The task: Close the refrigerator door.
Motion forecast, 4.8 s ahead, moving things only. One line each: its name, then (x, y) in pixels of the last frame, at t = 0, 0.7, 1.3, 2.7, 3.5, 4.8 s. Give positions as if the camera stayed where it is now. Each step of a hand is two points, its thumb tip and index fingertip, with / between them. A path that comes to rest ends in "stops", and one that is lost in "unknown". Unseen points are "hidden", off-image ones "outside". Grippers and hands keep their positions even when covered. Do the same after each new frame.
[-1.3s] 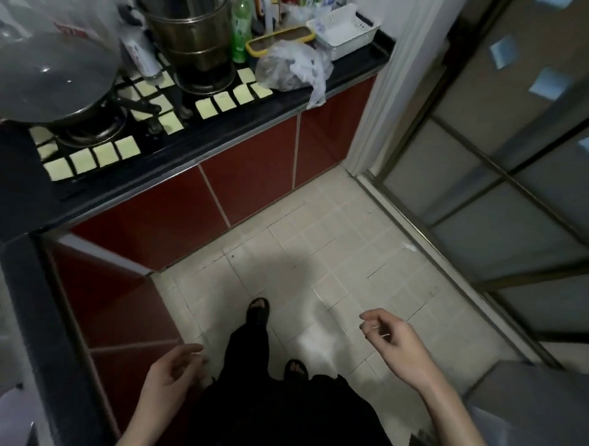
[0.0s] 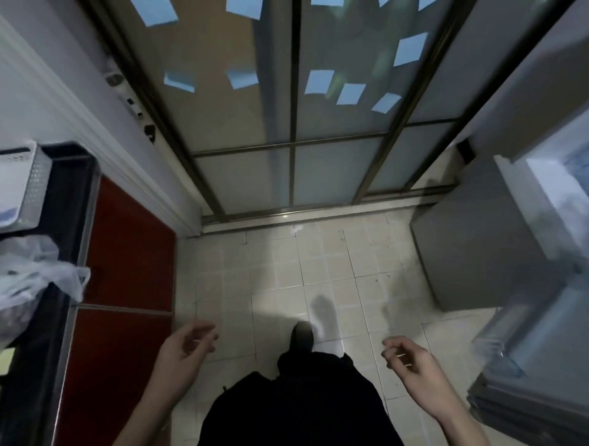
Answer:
grey upper refrigerator door: (545, 368) (545, 368) (545, 368) (545, 368) outside outside
left hand: (210, 339)/(214, 333) (213, 222)/(218, 218) (325, 181)/(328, 181) (516, 210)/(525, 211) (538, 262)/(553, 265) (553, 143)/(570, 121)
right hand: (387, 358)/(381, 355) (350, 247)/(346, 240) (348, 336)/(351, 328) outside outside (534, 170)/(539, 169)

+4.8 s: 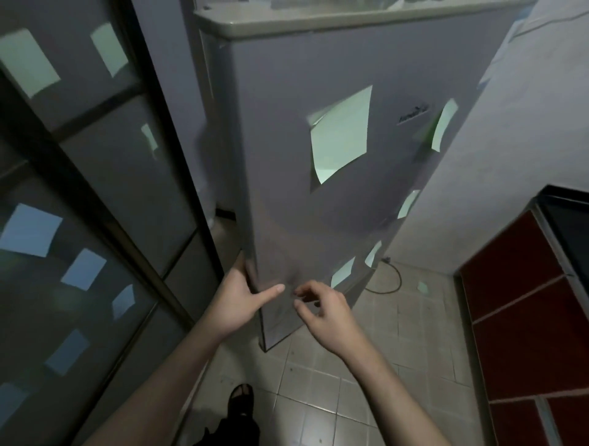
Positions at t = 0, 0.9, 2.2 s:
grey upper refrigerator door: (336, 170) (341, 129) (345, 121)
left hand: (284, 287)/(273, 257) (241, 183)/(234, 164) (263, 148)/(247, 134)
right hand: (295, 303)/(295, 295) (305, 177)/(307, 186) (305, 157)/(307, 164)

